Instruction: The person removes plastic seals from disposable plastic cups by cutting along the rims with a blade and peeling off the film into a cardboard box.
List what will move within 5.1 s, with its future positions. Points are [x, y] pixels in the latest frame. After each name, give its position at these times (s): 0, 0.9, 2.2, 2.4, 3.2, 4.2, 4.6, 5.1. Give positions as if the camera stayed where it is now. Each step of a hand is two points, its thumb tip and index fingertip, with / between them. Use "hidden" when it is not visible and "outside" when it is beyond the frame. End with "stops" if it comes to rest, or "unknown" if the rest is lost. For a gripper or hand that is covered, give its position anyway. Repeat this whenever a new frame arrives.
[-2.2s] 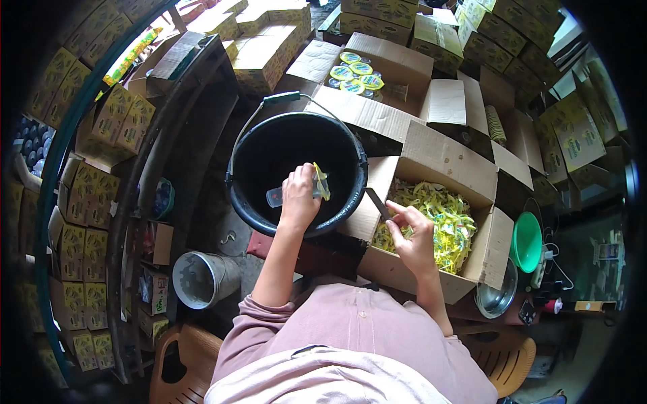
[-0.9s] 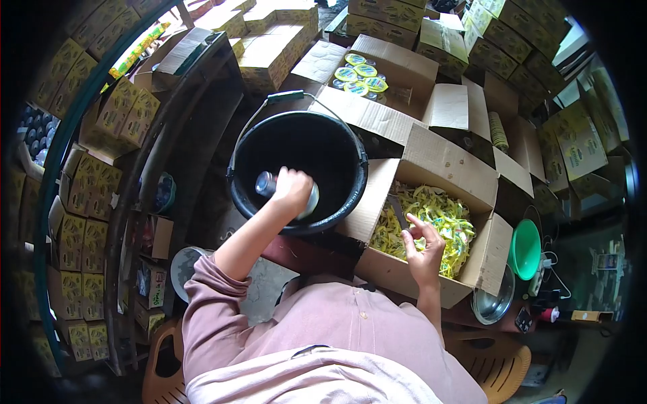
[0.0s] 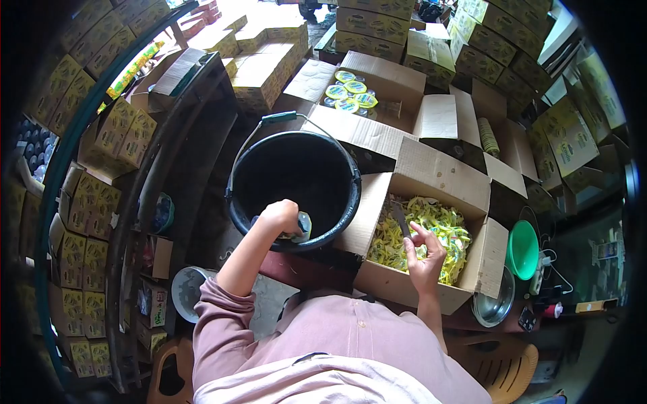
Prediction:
clear plastic cup with yellow rim: [295, 225] [297, 226] [319, 197] [318, 196] [318, 193] [312, 207] [309, 189] [346, 211]
flat metal blade: [401, 220] [403, 220] [341, 195] [340, 192] [333, 191] [325, 171] [343, 180] [369, 193]
left hand: [299, 234]/[288, 217] [295, 238]/[283, 226] [329, 209]/[314, 181] [329, 210]/[314, 180] [330, 207]/[317, 182] [313, 215]/[330, 193] [306, 195]/[312, 164] [353, 234]/[343, 189]
right hand: [408, 241]/[412, 225] [408, 241]/[413, 227] [366, 199]/[357, 196] [362, 195]/[355, 191] [353, 199]/[347, 190] [330, 183]/[317, 159] [339, 165]/[322, 144] [377, 200]/[369, 175]

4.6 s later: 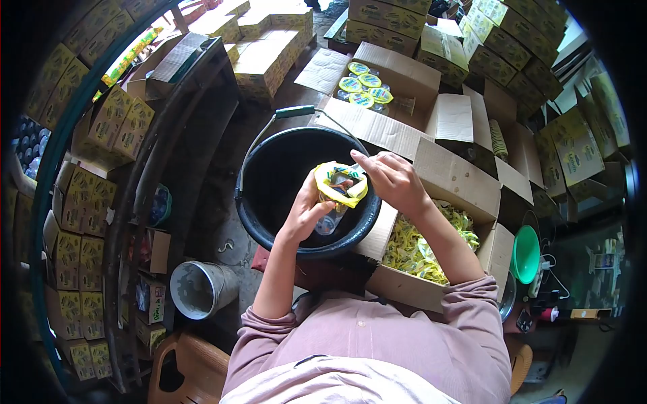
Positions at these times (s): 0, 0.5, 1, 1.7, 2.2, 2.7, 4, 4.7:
clear plastic cup with yellow rim: [336, 197] [376, 224] [467, 314] [491, 288] [498, 297] [498, 295] [472, 272] [473, 268]
flat metal blade: [377, 192] [406, 209] [489, 286] [510, 270] [510, 274] [499, 274] [493, 263] [492, 255]
left hand: [333, 205]/[338, 169] [383, 248]/[374, 200] [461, 328]/[484, 306] [492, 309]/[502, 279] [499, 311]/[503, 302] [490, 298]/[505, 304] [459, 294]/[468, 268] [463, 286]/[469, 261]
right hand: [368, 172]/[354, 149] [411, 215]/[411, 192] [479, 292]/[502, 277] [511, 280]/[515, 276] [509, 279]/[515, 274] [501, 272]/[508, 269] [498, 267]/[512, 245] [490, 276]/[513, 245]

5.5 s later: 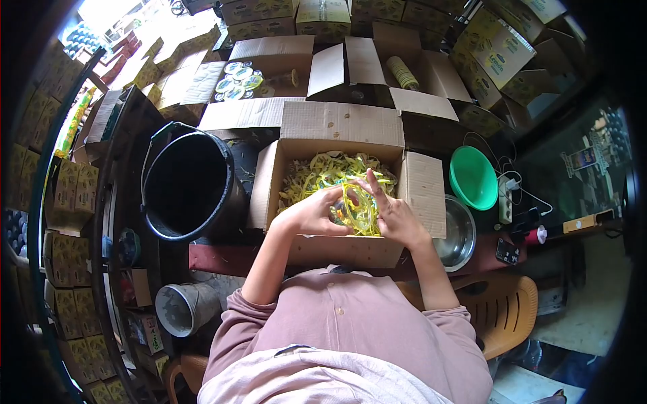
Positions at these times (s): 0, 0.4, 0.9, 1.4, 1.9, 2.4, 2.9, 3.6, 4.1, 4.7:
clear plastic cup with yellow rim: [347, 209] [342, 211] [333, 198] [338, 179] [342, 187] [337, 185] [340, 188] [346, 187] [345, 188] [351, 195]
flat metal blade: hidden hidden hidden [384, 182] [386, 177] [382, 195] [376, 190] [381, 176] [380, 173] [385, 170]
left hand: [347, 231]/[351, 205] [345, 233]/[351, 209] [345, 216]/[346, 184] [352, 200]/[327, 159] [356, 214]/[338, 162] [359, 215]/[331, 161] [364, 217]/[333, 169] [366, 213]/[328, 171] [363, 213]/[328, 169] [364, 221]/[341, 172]
right hand: [387, 216]/[373, 170] [386, 218]/[376, 169] [395, 211]/[379, 197] [384, 197]/[389, 193] [382, 197]/[389, 191] [375, 210]/[384, 206] [365, 206]/[377, 203] [373, 195]/[381, 191] [374, 196]/[380, 189] [379, 194]/[387, 188]

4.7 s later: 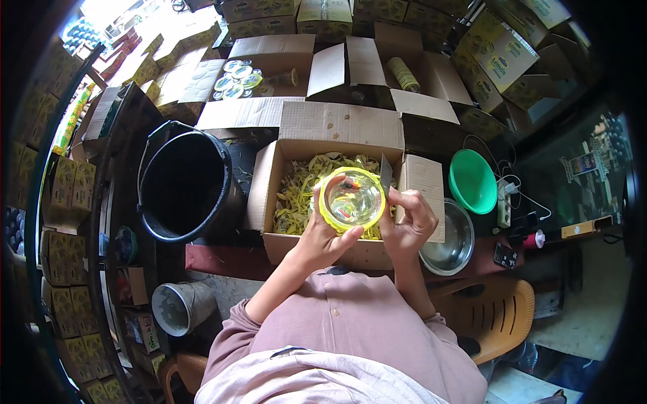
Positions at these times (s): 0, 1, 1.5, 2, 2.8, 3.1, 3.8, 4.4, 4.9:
flat metal blade: [386, 176] [391, 184] [389, 182] [388, 187] [379, 189] [380, 183] [395, 183] [387, 184] [386, 185]
left hand: [363, 227]/[341, 177] [354, 232]/[350, 183] [354, 230]/[352, 183] [353, 235]/[355, 185] [362, 227]/[344, 182] [361, 235]/[352, 186] [363, 220]/[349, 172] [364, 232]/[356, 182] [359, 234]/[356, 186]

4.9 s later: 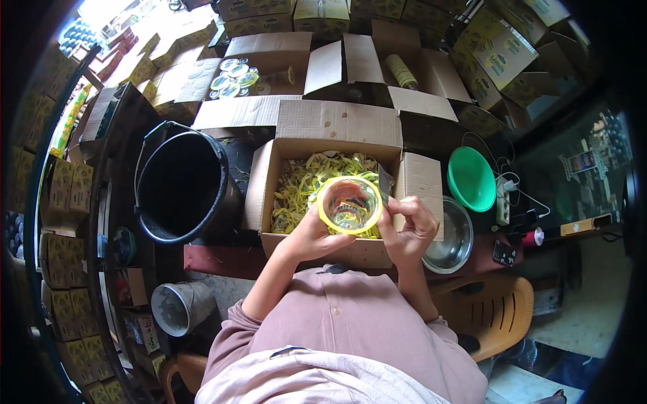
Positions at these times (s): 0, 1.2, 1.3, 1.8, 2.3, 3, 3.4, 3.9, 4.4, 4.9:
flat metal blade: [384, 185] [386, 194] [385, 195] [385, 196] [386, 199] [382, 201] [381, 193] [386, 196] [387, 190] [385, 201]
left hand: [357, 234]/[354, 186] [360, 232]/[350, 182] [362, 232]/[352, 182] [360, 238]/[356, 190] [358, 242]/[361, 198] [360, 234]/[347, 184] [360, 248]/[360, 199] [357, 227]/[349, 177] stops

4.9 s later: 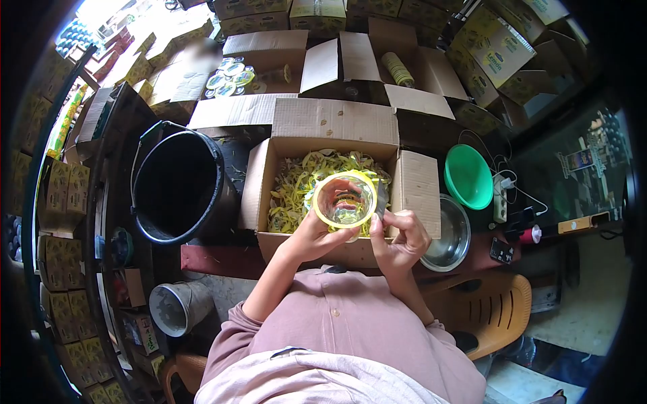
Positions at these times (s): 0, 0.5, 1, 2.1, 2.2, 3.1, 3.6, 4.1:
clear plastic cup with yellow rim: [346, 204] [352, 214] [355, 218] [346, 215] [346, 215] [352, 215] [353, 213] [349, 208]
flat metal blade: [381, 200] [386, 190] [388, 194] [377, 200] [377, 201] [382, 192] [385, 191] [393, 191]
left hand: [357, 229]/[345, 179] [356, 243]/[355, 196] [355, 249]/[357, 196] [354, 245]/[355, 196] [352, 246]/[354, 197] [359, 244]/[351, 194] [358, 242]/[354, 190] [357, 235]/[356, 190]
right hand: [375, 219]/[382, 215] [380, 214]/[387, 208] [382, 216]/[390, 212] [377, 219]/[383, 214] [376, 219]/[382, 215] [379, 212]/[385, 208] [379, 212]/[387, 209] [385, 211]/[393, 208]

